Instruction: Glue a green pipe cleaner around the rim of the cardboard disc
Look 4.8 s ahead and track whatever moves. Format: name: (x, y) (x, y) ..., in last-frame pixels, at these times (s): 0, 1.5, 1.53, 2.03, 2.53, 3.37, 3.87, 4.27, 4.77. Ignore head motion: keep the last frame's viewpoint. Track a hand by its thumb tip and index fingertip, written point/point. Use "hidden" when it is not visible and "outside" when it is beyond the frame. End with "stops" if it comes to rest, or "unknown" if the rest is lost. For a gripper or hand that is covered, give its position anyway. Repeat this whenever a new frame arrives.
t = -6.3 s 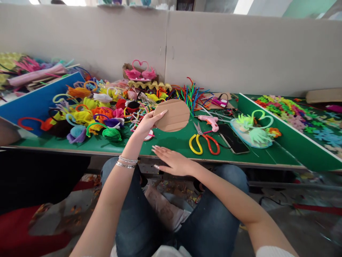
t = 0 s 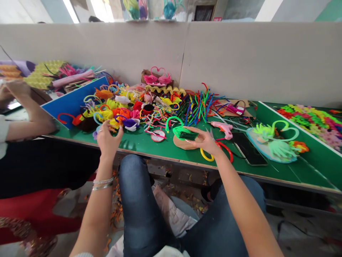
green pipe cleaner swan: (184, 133) (180, 141) (180, 141) (182, 141) (184, 137) (163, 145) (121, 138) (123, 132) (124, 132)
purple and white pipe cleaner swan: (130, 124) (156, 146) (155, 146) (152, 145) (132, 125) (135, 124) stops
left hand: (121, 128)/(110, 120) (151, 154)/(160, 144) (151, 153)/(160, 144) (146, 151)/(153, 140) (132, 131)/(132, 121) (107, 134)/(98, 128) (101, 139)/(94, 132) (122, 139)/(118, 134) (124, 140)/(116, 133)
right hand: (189, 142)/(184, 128) (186, 150)/(179, 138) (186, 150)/(180, 138) (189, 149)/(182, 136) (190, 146)/(184, 133) (168, 153)/(162, 140) (123, 143)/(121, 133) (130, 146)/(124, 134) (213, 138)/(217, 143)

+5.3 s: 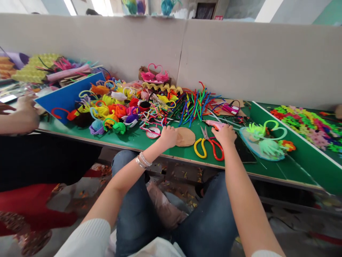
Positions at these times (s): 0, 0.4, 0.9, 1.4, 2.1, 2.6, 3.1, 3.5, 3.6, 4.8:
cardboard disc: (182, 137) (182, 137) (177, 143) (176, 146) (178, 136) (180, 137) stops
pink glue gun: (216, 125) (216, 126) (232, 118) (217, 115) (202, 118) stops
left hand: (182, 140)/(176, 133) (183, 141)/(174, 130) (176, 147)/(170, 130) (176, 150)/(171, 133) (177, 135)/(172, 130) stops
right hand: (213, 128)/(225, 126) (213, 129)/(223, 128) (223, 124)/(236, 125) (208, 123)/(219, 121) (198, 127)/(207, 121) (196, 127)/(204, 122) (196, 127)/(203, 122) (197, 127)/(203, 121) stops

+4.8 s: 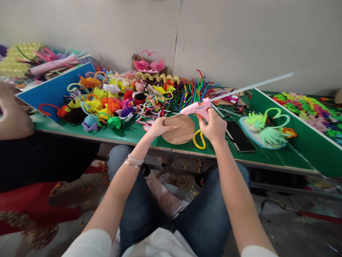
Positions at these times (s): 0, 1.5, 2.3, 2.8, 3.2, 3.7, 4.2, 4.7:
pink glue gun: (198, 108) (199, 108) (200, 107) (199, 108) (199, 108) (195, 111) (193, 114) (191, 113)
left hand: (177, 129)/(172, 124) (177, 128)/(172, 124) (176, 128)/(172, 123) (176, 128)/(171, 123) (176, 128)/(171, 123) (174, 130)/(165, 125) (200, 104)/(198, 96) (208, 98)/(203, 102)
right hand: (199, 117)/(204, 111) (200, 116)/(205, 110) (197, 117)/(206, 109) (200, 117)/(205, 110) (201, 116)/(206, 109) (195, 120)/(202, 113) (193, 120)/(199, 115) (192, 120)/(198, 116)

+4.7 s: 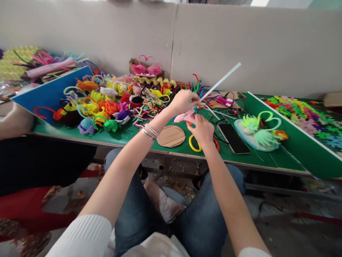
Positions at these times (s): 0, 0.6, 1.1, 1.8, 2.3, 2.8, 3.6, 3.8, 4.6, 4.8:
pink glue gun: (186, 116) (187, 118) (186, 117) (184, 117) (185, 117) (189, 118) (196, 117) (196, 116) (202, 111) (202, 111)
short pink pipe cleaner piece: hidden hidden hidden (145, 127) (145, 127) (145, 127) (145, 127) (145, 127) (135, 111) hidden
left hand: (203, 102)/(198, 106) (202, 107)/(198, 106) (193, 105)/(196, 99) (175, 143)/(178, 135) (180, 144)/(178, 136) (181, 144)/(178, 135) (182, 146)/(184, 138) (185, 145)/(187, 140) (137, 117)/(138, 116) (142, 109)/(141, 109)
right hand: (188, 123)/(194, 119) (188, 123)/(193, 119) (188, 124)/(193, 120) (185, 126)/(190, 121) (184, 125)/(191, 121) (188, 126)/(194, 122) (195, 125)/(201, 120) (195, 124)/(202, 119) (199, 120)/(206, 114) (199, 120)/(206, 114)

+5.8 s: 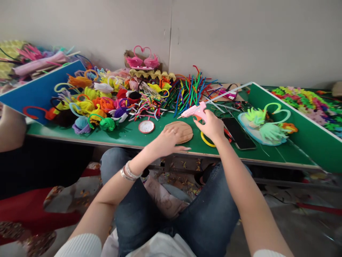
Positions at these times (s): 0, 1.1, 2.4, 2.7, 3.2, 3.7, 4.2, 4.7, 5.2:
pink glue gun: (196, 111) (187, 113) (193, 111) (195, 111) (198, 111) (198, 111) (200, 112) (204, 113) (202, 112)
left hand: (189, 148)/(185, 133) (193, 149)/(188, 135) (193, 149)/(189, 135) (193, 148)/(189, 135) (192, 149)/(188, 135) (192, 149)/(188, 135) (192, 149)/(188, 135) (192, 149)/(188, 134) (181, 145)/(183, 136)
right hand: (196, 121)/(202, 114) (191, 121)/(193, 114) (200, 120)/(201, 114) (202, 119)/(202, 114) (205, 119)/(205, 114) (202, 121)/(205, 114) (206, 120)/(207, 115) (211, 121)/(211, 116) (203, 122)/(208, 114)

